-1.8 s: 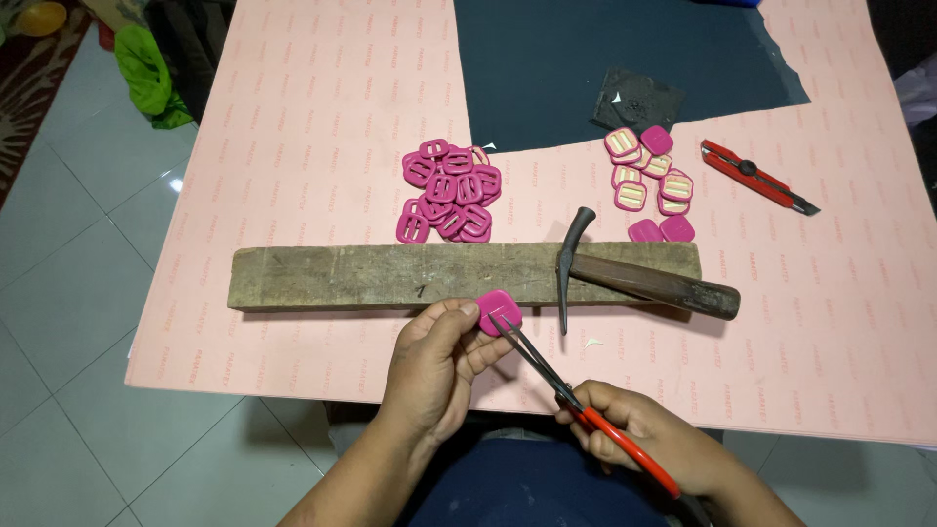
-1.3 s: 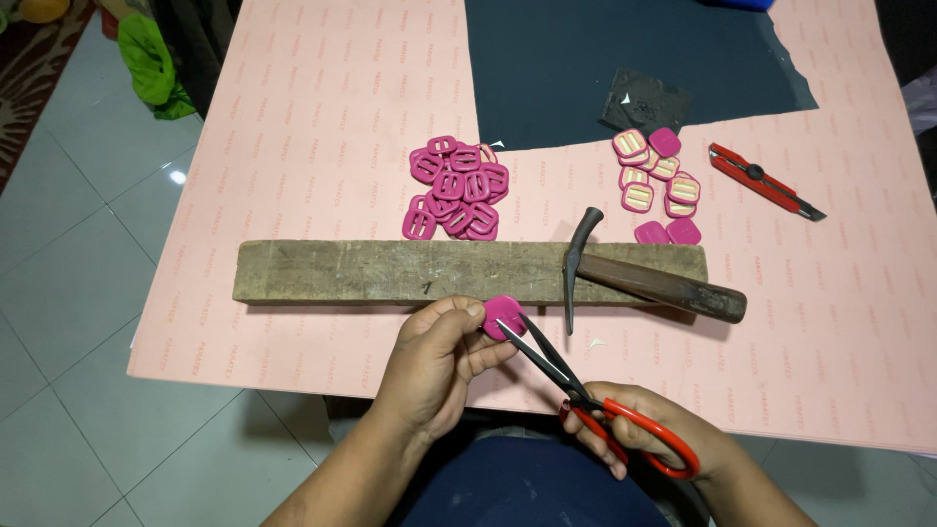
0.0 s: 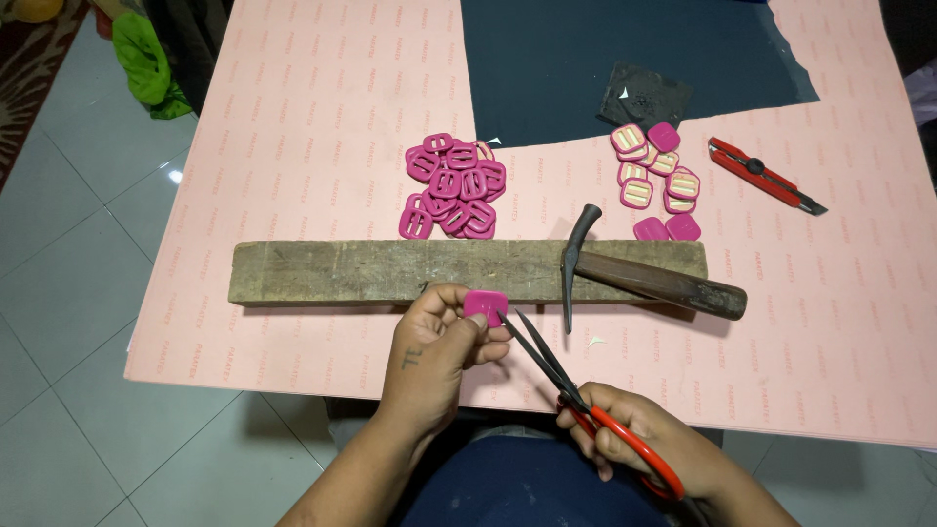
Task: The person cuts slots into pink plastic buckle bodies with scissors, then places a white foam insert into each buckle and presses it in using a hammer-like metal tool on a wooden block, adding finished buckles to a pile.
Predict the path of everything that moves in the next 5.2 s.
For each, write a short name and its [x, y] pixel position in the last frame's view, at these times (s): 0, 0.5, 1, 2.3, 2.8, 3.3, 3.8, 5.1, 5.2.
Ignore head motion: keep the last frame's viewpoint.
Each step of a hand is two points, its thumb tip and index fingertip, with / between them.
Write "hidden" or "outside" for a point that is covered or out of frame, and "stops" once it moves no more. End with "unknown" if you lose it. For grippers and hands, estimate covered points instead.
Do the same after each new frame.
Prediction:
pink square buckle: [486, 307] [499, 317] [499, 312] [489, 326] [492, 329] [485, 306] [496, 312] [495, 319] [481, 311]
left hand: [480, 313]/[483, 304] [472, 311]/[481, 320] [474, 311]/[489, 321] [468, 308]/[483, 322] [473, 311]/[486, 324] [471, 308]/[479, 311] [483, 317]/[487, 307] [467, 305]/[484, 321] [454, 299]/[471, 311]
right hand: [592, 434]/[563, 429] [592, 428]/[567, 429] [576, 428]/[565, 429] [587, 431]/[571, 435] [577, 435]/[577, 429] [576, 450]/[579, 435] [579, 437]/[565, 427] [569, 442]/[575, 439] [585, 440]/[598, 422]

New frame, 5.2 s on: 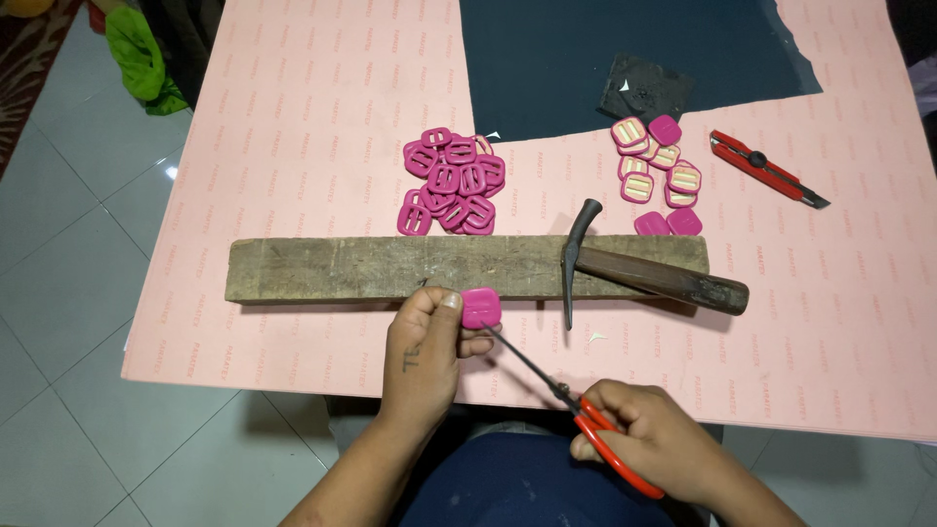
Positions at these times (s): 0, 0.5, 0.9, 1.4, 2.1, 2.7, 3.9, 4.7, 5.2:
red-handled scissors: [578, 410] [741, 221] [726, 226] [742, 231] stops
wooden-handled hammer: [630, 272] [630, 272] [630, 272] [621, 269] [613, 375] [639, 395] [621, 382] [620, 402] [627, 400]
pink square buckle: [480, 307] [484, 323] [482, 320] [488, 304] [511, 305] [536, 355] [552, 374] [538, 343] [541, 365]
left hand: [453, 295]/[471, 308] [484, 332]/[478, 306] [475, 322]/[480, 307] [471, 310]/[474, 295] [504, 327]/[504, 311] [509, 352]/[517, 345] [537, 374]/[544, 372] [521, 352]/[527, 350] [523, 358]/[528, 364]
right hand: [586, 436]/[599, 418] [731, 249]/[765, 241] [732, 230]/[742, 235] [622, 301]/[653, 265] [547, 388]/[547, 357] [551, 397]/[586, 385] [565, 376]/[593, 360] [538, 408]/[573, 391] [544, 401]/[579, 395]

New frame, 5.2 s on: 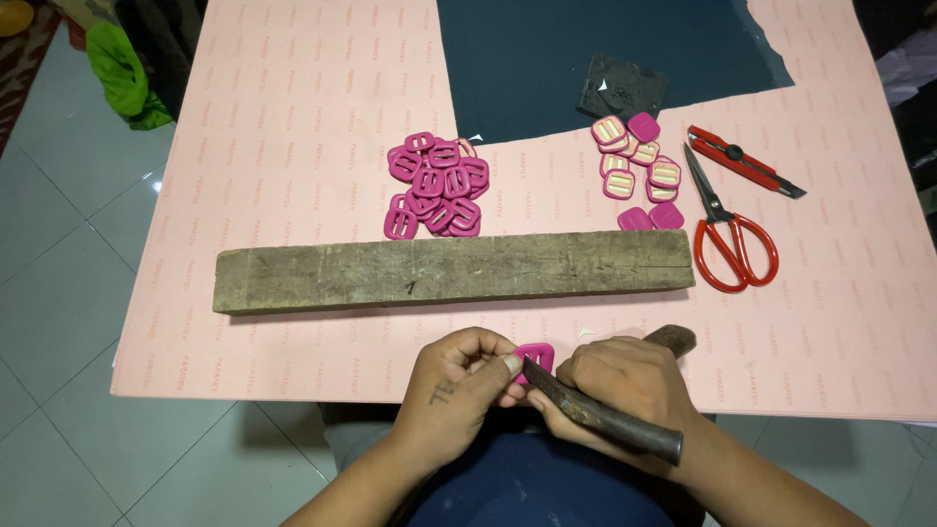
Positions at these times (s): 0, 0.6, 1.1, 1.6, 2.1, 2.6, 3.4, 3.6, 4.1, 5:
wooden-handled hammer: [615, 392] [633, 278] [585, 239] [595, 240] [589, 252] [585, 261] [598, 272] [599, 263] [570, 262] [588, 282]
pink square buckle: [533, 363] [509, 264] [504, 262] [511, 266] [510, 268] [510, 270] [506, 264] [506, 263] [501, 258] [507, 264]
left hand: [514, 357]/[520, 363] [513, 294]/[516, 283] [505, 284]/[504, 274] [505, 287]/[501, 281] [500, 288]/[496, 286] [489, 293]/[489, 277] [507, 285]/[506, 262] [513, 283]/[506, 264] [511, 290]/[511, 273] [509, 281]/[495, 247]
right hand: [536, 398]/[570, 390] [609, 305]/[624, 282] [557, 253]/[565, 227] [559, 262]/[560, 225] [549, 275]/[552, 250] [543, 281]/[549, 256] [580, 296]/[572, 274] [583, 284]/[579, 262] [549, 287]/[541, 254] [606, 303]/[571, 244]

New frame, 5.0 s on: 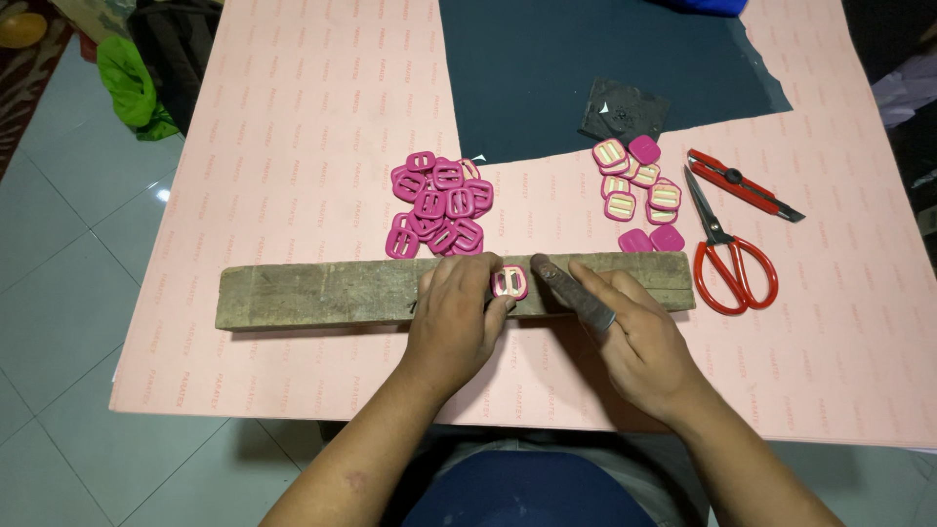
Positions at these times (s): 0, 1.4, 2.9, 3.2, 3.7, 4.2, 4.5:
wooden-handled hammer: [589, 302] [612, 391] [618, 391] [621, 392] [616, 383] [605, 399] [610, 400]
pink square buckle: [508, 283] [530, 324] [543, 349] [515, 333] [516, 350] [526, 357] [538, 347]
left hand: [510, 299]/[496, 265] [528, 330]/[539, 313] [522, 356]/[536, 342] [502, 337]/[519, 309] [514, 355]/[524, 340] [522, 363]/[535, 358] [524, 353]/[537, 338]
right hand: [606, 323]/[572, 263] [562, 389]/[573, 368] [550, 400]/[569, 380] [559, 403]/[583, 376] [556, 386]/[581, 386] [551, 402]/[563, 381] [552, 408]/[574, 389]

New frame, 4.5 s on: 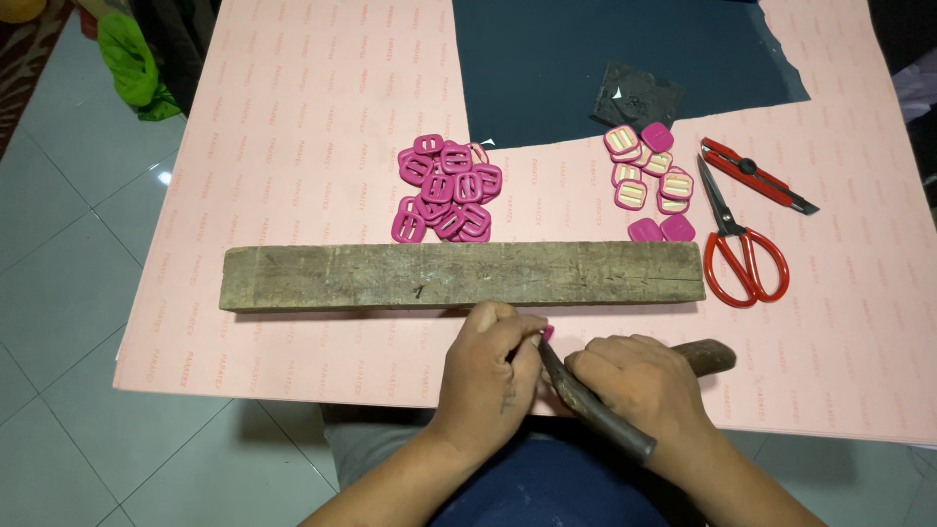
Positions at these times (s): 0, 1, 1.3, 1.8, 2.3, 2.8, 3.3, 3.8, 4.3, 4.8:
wooden-handled hammer: [615, 389] [608, 390] [614, 387] [618, 271] [610, 290] [588, 287] [598, 295] [589, 285] [595, 290] [592, 265]
pink square buckle: [543, 335] [541, 352] [526, 305] [516, 270] [517, 270] [514, 270] [516, 270] [521, 286] stops
left hand: [529, 341]/[543, 327] [530, 343]/[539, 339] [510, 306]/[517, 292] [500, 303]/[507, 292] [507, 305]/[511, 288] [507, 304]/[511, 288] [502, 301]/[508, 284] [518, 310]/[511, 298] [520, 309]/[514, 301] [527, 310]/[516, 298]
right hand: [556, 397]/[579, 378] [548, 391]/[573, 380] [555, 397]/[581, 382] [582, 284]/[581, 262] [568, 313]/[569, 287] [536, 294]/[537, 252] [552, 306]/[552, 270] [543, 288]/[546, 261] [554, 300]/[553, 271] [554, 265]/[547, 242]

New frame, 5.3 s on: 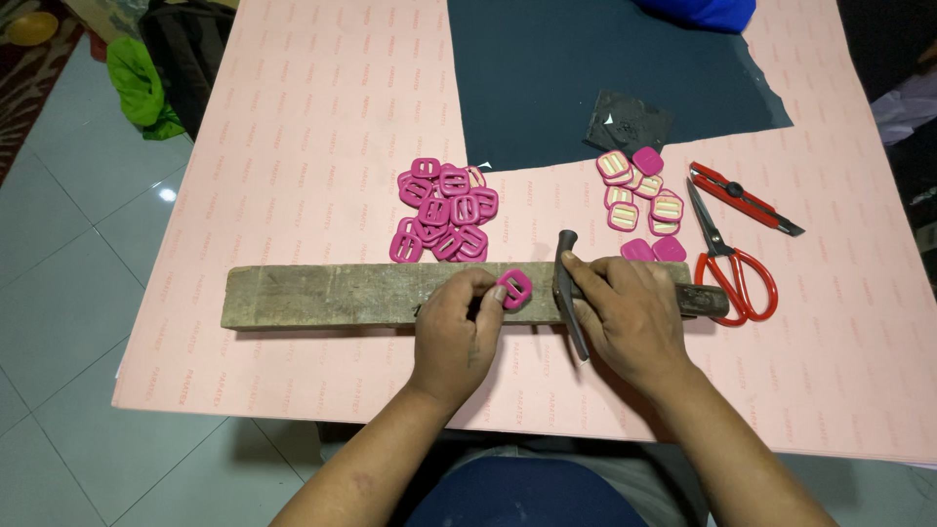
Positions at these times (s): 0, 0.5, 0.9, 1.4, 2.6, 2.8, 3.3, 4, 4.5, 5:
red-handled scissors: [722, 256] [722, 256] [722, 256] [722, 256] [722, 256] [722, 259] [736, 303] [607, 416] [605, 412] [595, 411]
pink square buckle: [512, 288] [454, 184] hidden hidden hidden hidden hidden hidden hidden hidden
pink square buckle: [622, 217] [622, 217] [622, 217] [618, 216] [508, 343] [514, 342] [500, 322] [511, 322] [510, 331] [507, 334]
left hand: [502, 291]/[495, 286] [464, 226]/[462, 217] [482, 252]/[479, 234] [500, 272]/[499, 265] [502, 339]/[500, 329] [506, 347]/[509, 323] [483, 328]/[487, 304] [488, 321]/[498, 307] [489, 323]/[505, 312] [488, 325]/[503, 317]
right hand: [572, 307]/[566, 257] [565, 314]/[562, 264] [568, 314]/[560, 274] [620, 232]/[627, 212] [754, 285]/[762, 265] [715, 296]/[745, 270] [717, 367]/[711, 323] [625, 437]/[576, 428] [610, 441]/[583, 429] [593, 441]/[588, 432]

